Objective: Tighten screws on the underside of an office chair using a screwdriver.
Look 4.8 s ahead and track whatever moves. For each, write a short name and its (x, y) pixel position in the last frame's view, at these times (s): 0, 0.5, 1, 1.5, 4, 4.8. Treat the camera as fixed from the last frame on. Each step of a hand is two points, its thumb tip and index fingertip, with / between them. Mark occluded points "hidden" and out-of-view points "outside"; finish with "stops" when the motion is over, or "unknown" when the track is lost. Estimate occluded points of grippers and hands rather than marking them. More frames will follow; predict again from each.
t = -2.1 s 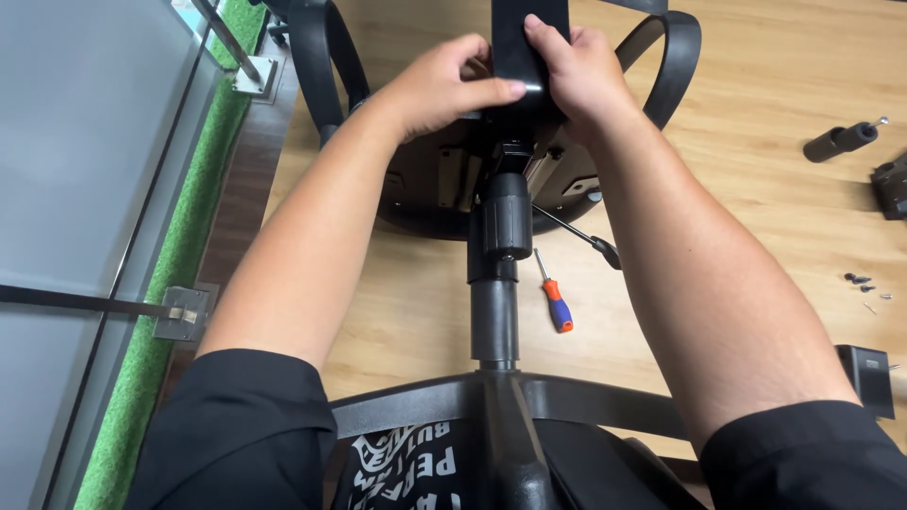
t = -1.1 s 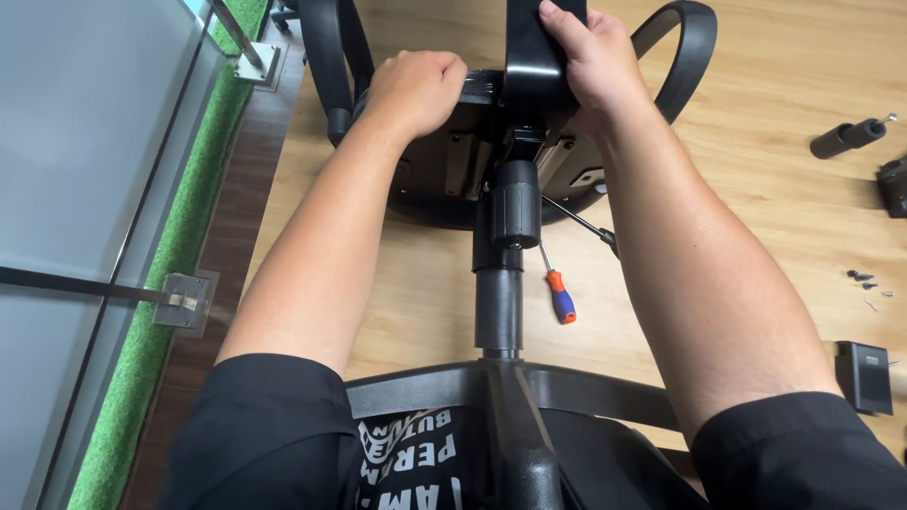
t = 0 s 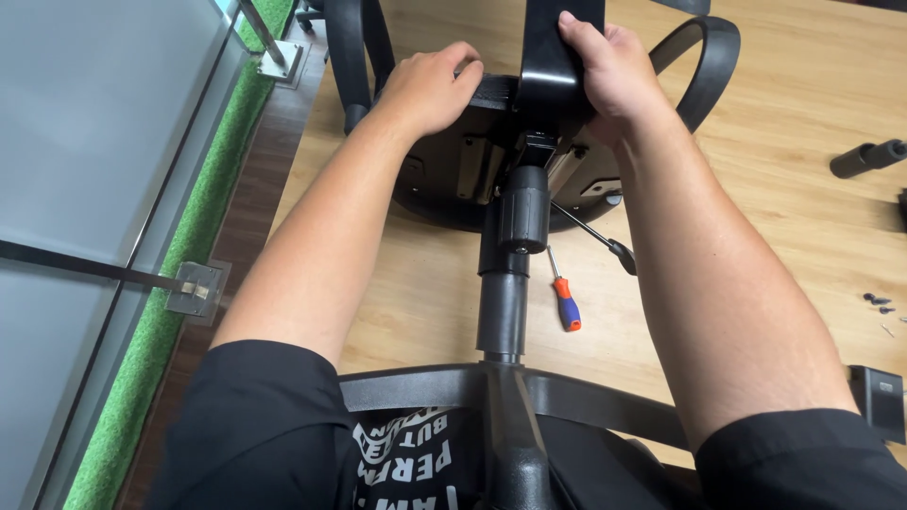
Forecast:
black office chair: (519, 170) (523, 164) (529, 157) (530, 155) hidden (539, 149)
left hand: (473, 61)/(471, 55) (361, 188)/(349, 199) (372, 249)/(369, 233) (400, 214)/(398, 212) (316, 259)/(321, 252) (396, 44)/(403, 46)
right hand: (565, 15)/(552, 37) (578, 8)/(565, 25) (583, 4)/(569, 16) (582, 1)/(569, 14) unknown

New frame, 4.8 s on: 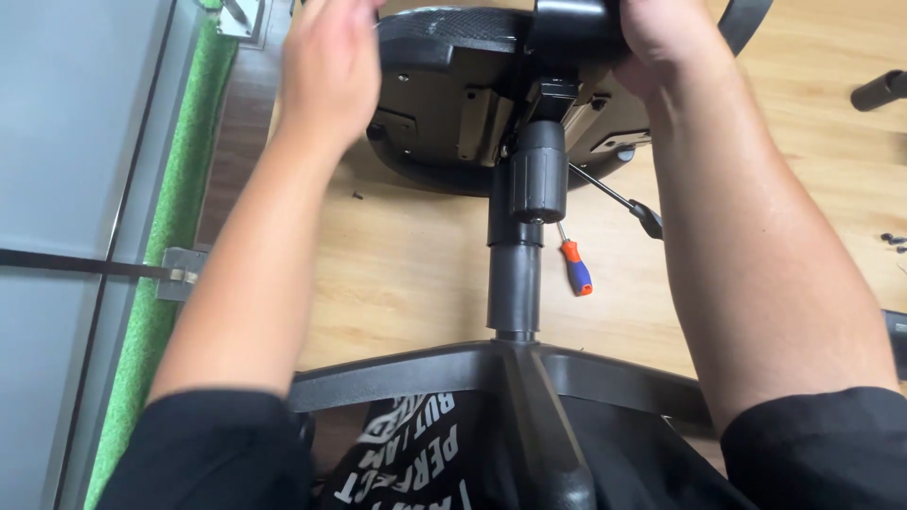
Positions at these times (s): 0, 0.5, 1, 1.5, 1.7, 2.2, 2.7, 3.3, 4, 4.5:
small black screw: hidden hidden hidden hidden hidden hidden hidden hidden (446, 105) (471, 106)
left hand: (364, 20)/(372, 21) (463, 8)/(445, 33) (464, 8)/(442, 43) (463, 10)/(440, 41) (462, 14)/(440, 49) (459, 18)/(440, 43) (459, 20)/(443, 42) (361, 62)/(383, 53) (450, 111)/(444, 100) (471, 111)/(464, 102)

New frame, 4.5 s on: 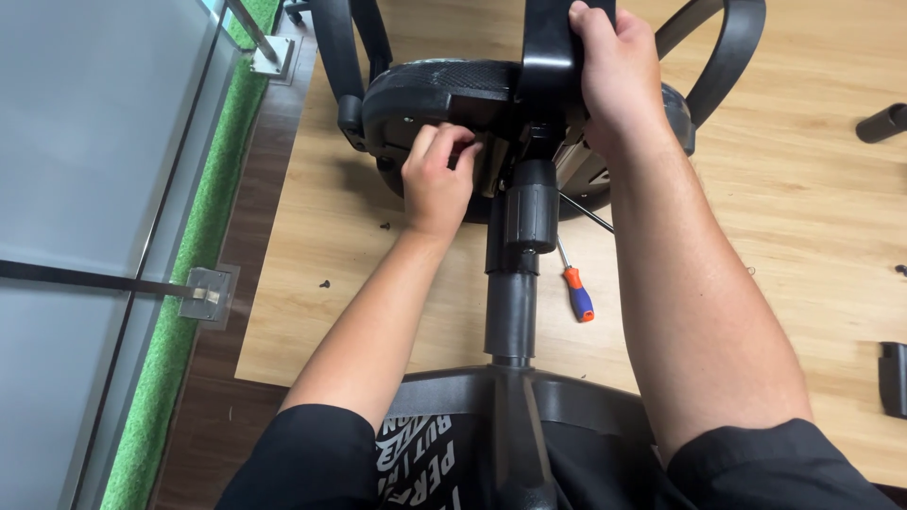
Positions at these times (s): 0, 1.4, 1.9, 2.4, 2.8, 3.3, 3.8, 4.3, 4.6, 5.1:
right hand: (579, 5)/(563, 25) (592, 1)/(577, 15) (591, 2)/(577, 8) outside/(575, 7) outside/(570, 13) (580, 5)/(563, 16) outside/(566, 8) stops

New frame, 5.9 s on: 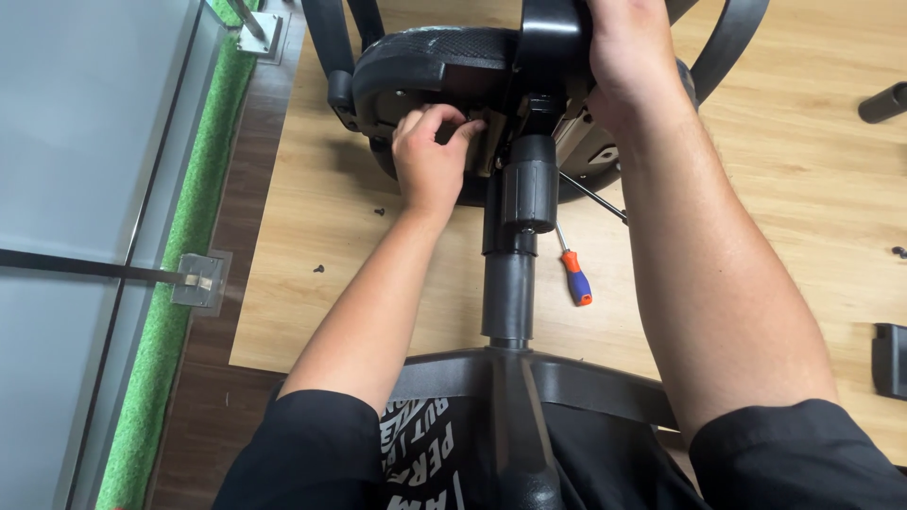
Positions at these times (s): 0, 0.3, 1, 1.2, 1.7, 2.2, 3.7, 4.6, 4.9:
left hand: (482, 123)/(460, 124) (478, 116)/(416, 90) (482, 114)/(403, 51) (479, 113)/(441, 97) (474, 118)/(464, 116) (480, 119)/(467, 122) (378, 1)/(388, 10) outside/(420, 10) outside/(422, 9)

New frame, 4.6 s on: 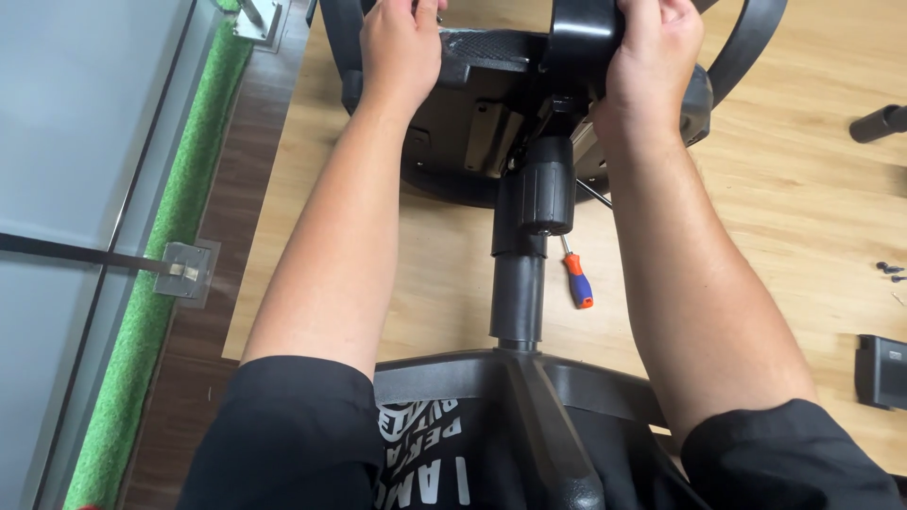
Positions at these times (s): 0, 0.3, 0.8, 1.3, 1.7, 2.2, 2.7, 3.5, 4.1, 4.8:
left hand: outside/(435, 8) outside/(437, 7) outside/(442, 9) (434, 8)/(447, 15) (430, 12)/(444, 1) (424, 94)/(417, 84) (484, 127)/(472, 122) (485, 116)/(472, 112) (485, 124)/(484, 109) (487, 120)/(482, 109)
right hand: outside/(621, 8) outside/(627, 8) outside/(627, 14) outside/(628, 20) outside/(627, 27) outside/(628, 18) outside/(630, 30) outside/(625, 21) stops

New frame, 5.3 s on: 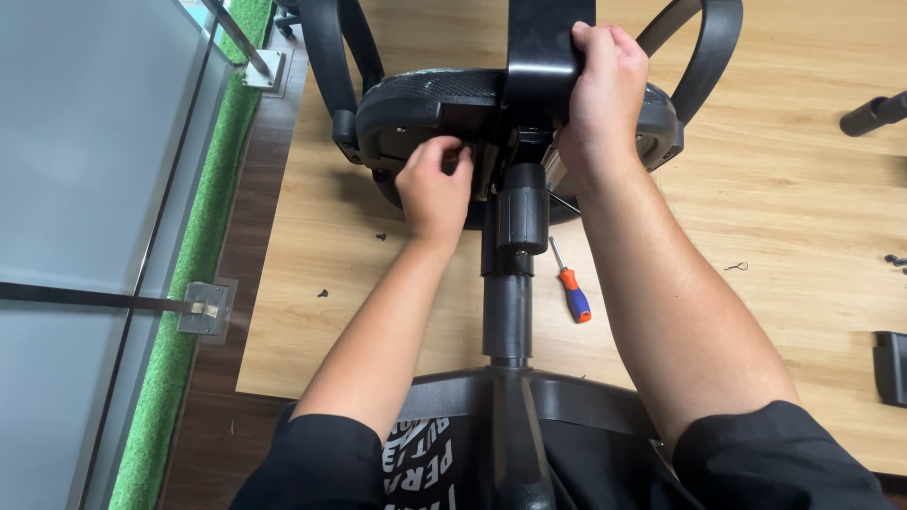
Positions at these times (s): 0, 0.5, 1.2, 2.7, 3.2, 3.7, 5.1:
left hand: (465, 149)/(457, 143) (467, 145)/(462, 159) (447, 146)/(438, 140) (511, 142)/(478, 79) (510, 140)/(475, 97) (508, 141)/(474, 92) (499, 148)/(479, 95)
right hand: (584, 27)/(577, 49) (583, 27)/(576, 50) (584, 29)/(576, 50) (584, 29)/(580, 49) (555, 42)/(570, 40) (558, 20)/(545, 35) (518, 157)/(516, 97)

